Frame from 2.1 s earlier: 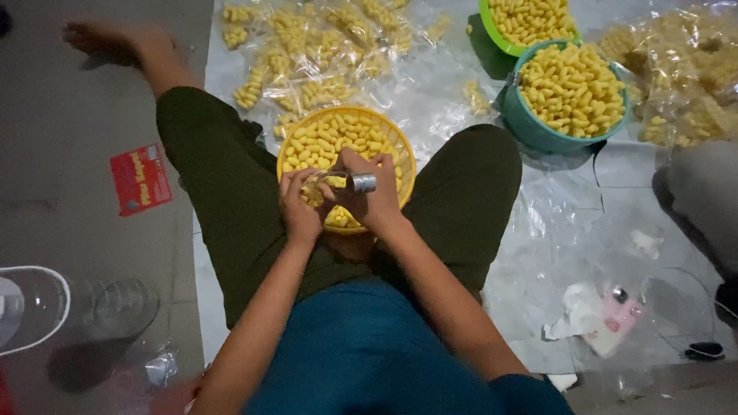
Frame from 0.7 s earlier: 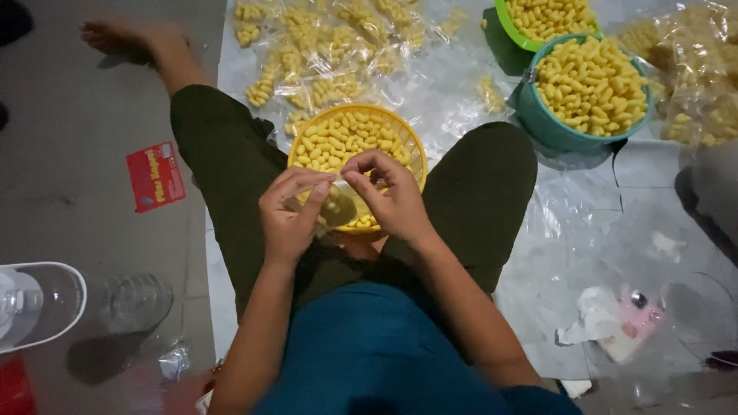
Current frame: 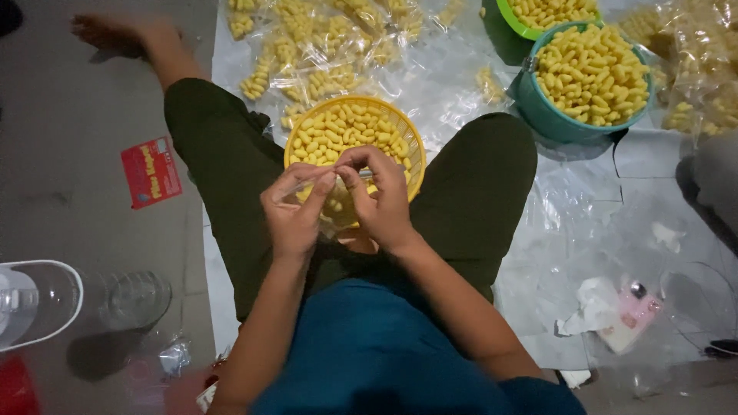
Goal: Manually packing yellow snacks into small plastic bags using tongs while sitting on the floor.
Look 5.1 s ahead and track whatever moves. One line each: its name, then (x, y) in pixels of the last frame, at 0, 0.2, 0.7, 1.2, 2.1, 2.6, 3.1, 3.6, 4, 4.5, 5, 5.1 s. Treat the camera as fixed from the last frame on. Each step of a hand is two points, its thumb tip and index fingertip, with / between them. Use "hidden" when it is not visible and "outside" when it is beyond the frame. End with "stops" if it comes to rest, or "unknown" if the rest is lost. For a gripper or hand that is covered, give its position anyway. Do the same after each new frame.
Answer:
small clear plastic snack bag: (334, 204) (335, 191) (326, 196) (339, 215) (400, 107) (426, 62) stops
small clear plastic snack bag: hidden hidden hidden hidden hidden hidden (527, 175) (376, 178) (354, 200) (323, 196) (314, 206) (315, 206)
left hand: (339, 174)/(332, 172) (341, 178)/(330, 165) (329, 180)/(326, 179) (294, 191)/(332, 184) (278, 180)/(324, 179) (283, 180)/(325, 179) (286, 180)/(325, 181) (328, 241)/(318, 157) (361, 226)/(325, 161) (360, 214)/(299, 171) (346, 203)/(307, 180) (344, 202)/(307, 179)
right hand: (341, 162)/(336, 163) (347, 162)/(345, 159) (338, 173)/(335, 173) (347, 170)/(348, 170) (407, 179)/(415, 146) (518, 253)/(538, 246) (543, 179)/(546, 162) (389, 174)/(384, 174) (382, 180)/(375, 184) (373, 183)/(368, 183) (364, 187)/(364, 168) (366, 181)/(368, 166)

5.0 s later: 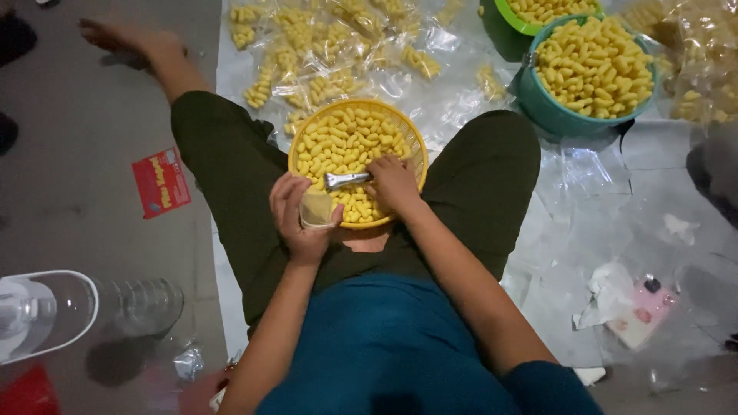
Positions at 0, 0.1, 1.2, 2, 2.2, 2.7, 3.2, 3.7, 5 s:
metal tongs: (357, 178) (358, 179) (415, 191) (356, 227) (359, 218) (399, 177) (394, 189) (411, 170) (399, 157)
small clear plastic snack bag: (316, 209) (317, 209) (310, 209) (334, 214) (337, 212) (322, 203) (324, 199) (335, 199) (335, 196)
left hand: (347, 205)/(309, 184) (346, 204)/(308, 183) (335, 202)/(300, 184) (342, 231)/(334, 197) (346, 225)/(339, 191) (347, 207)/(315, 179) (355, 212)/(312, 171) (360, 212)/(328, 173) (358, 208)/(324, 170)
right hand: (367, 189)/(367, 171) (369, 184)/(371, 169) (410, 211)/(412, 179) (342, 227)/(361, 223) (342, 220)/(362, 216) (382, 176)/(398, 177) (384, 205)/(382, 181) (401, 174)/(409, 151) (376, 166)/(393, 146)

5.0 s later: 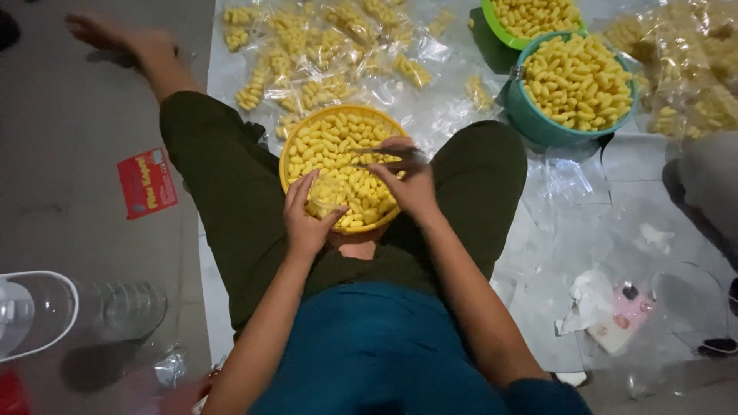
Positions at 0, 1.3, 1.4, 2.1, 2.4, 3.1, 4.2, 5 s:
metal tongs: (390, 158) (370, 181) (374, 177) (408, 155) (378, 184) (386, 173) (384, 174) (375, 195)
right hand: (367, 166)/(384, 147) (358, 190)/(361, 175) (358, 181)/(368, 175) (379, 159)/(397, 139) (372, 197)/(369, 177) (364, 182)/(378, 177) (365, 183)/(394, 199) (343, 208)/(369, 197)

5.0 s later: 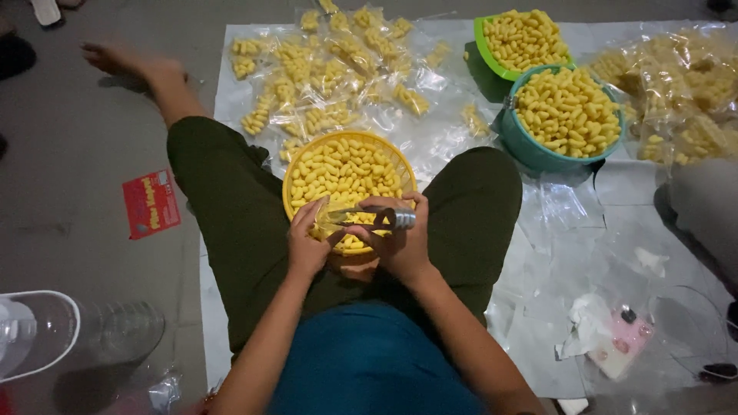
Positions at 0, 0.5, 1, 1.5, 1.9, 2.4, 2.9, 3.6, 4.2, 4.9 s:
metal tongs: (375, 218) (371, 221) (406, 204) (378, 204) (399, 193) (377, 206) (406, 194) (393, 206) (393, 209) (390, 218)
right hand: (343, 230)/(369, 219) (343, 230)/(362, 208) (374, 207)/(394, 198) (361, 215)/(374, 212) (370, 188)/(392, 210) (365, 216)/(380, 215) (391, 194)/(397, 181) (369, 205)/(380, 187) (369, 210)/(383, 188) (384, 230)/(385, 205)

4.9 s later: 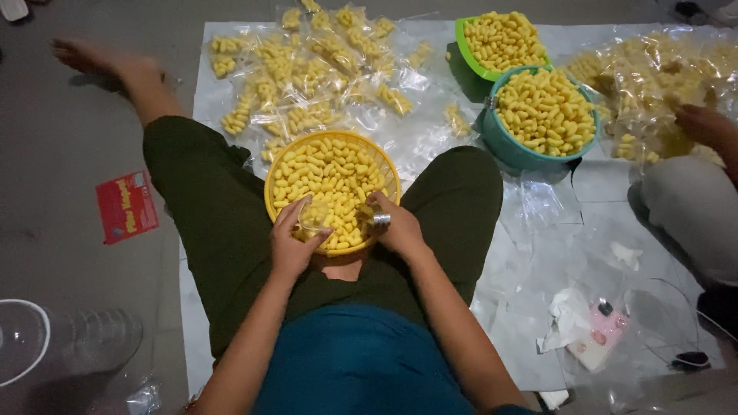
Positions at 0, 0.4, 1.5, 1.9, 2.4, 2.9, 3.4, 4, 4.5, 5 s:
metal tongs: (375, 218) (375, 217) (379, 201) (369, 208) (363, 210) (397, 189) (361, 170) (379, 186) (348, 182) (367, 196)
right hand: (368, 229)/(370, 205) (366, 228)/(367, 204) (363, 211)/(376, 207) (363, 222)/(370, 201) (364, 225)/(359, 200) (374, 195)/(383, 178) (342, 184)/(356, 169) (362, 198)/(370, 176) (338, 192)/(356, 196) (343, 212)/(349, 182)

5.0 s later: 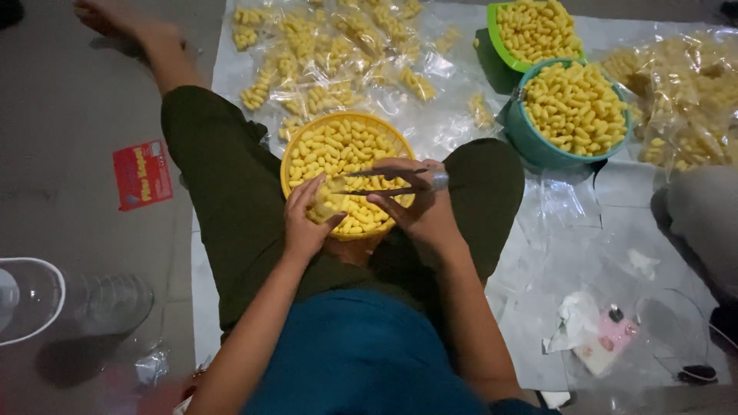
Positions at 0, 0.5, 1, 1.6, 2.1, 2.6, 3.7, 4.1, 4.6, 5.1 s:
metal tongs: (392, 181) (355, 167) (385, 176) (376, 165) (380, 186) (370, 191) (391, 170) (411, 170) (411, 146) (418, 169)
left hand: (346, 216)/(320, 175) (342, 213)/(312, 176) (344, 215)/(315, 175) (343, 215)/(315, 176) (341, 215)/(312, 175) (356, 227)/(324, 174) (341, 212)/(314, 192) (345, 214)/(323, 193) (346, 217)/(323, 193) (353, 223)/(331, 194)
right hand: (366, 196)/(375, 165) (359, 185)/(361, 180) (365, 194)/(376, 161) (362, 176)/(371, 174) (351, 201)/(372, 170) (347, 205)/(354, 187) (371, 176)/(378, 163) (389, 181)/(397, 158) (389, 156)/(401, 142) (396, 171)/(405, 162)

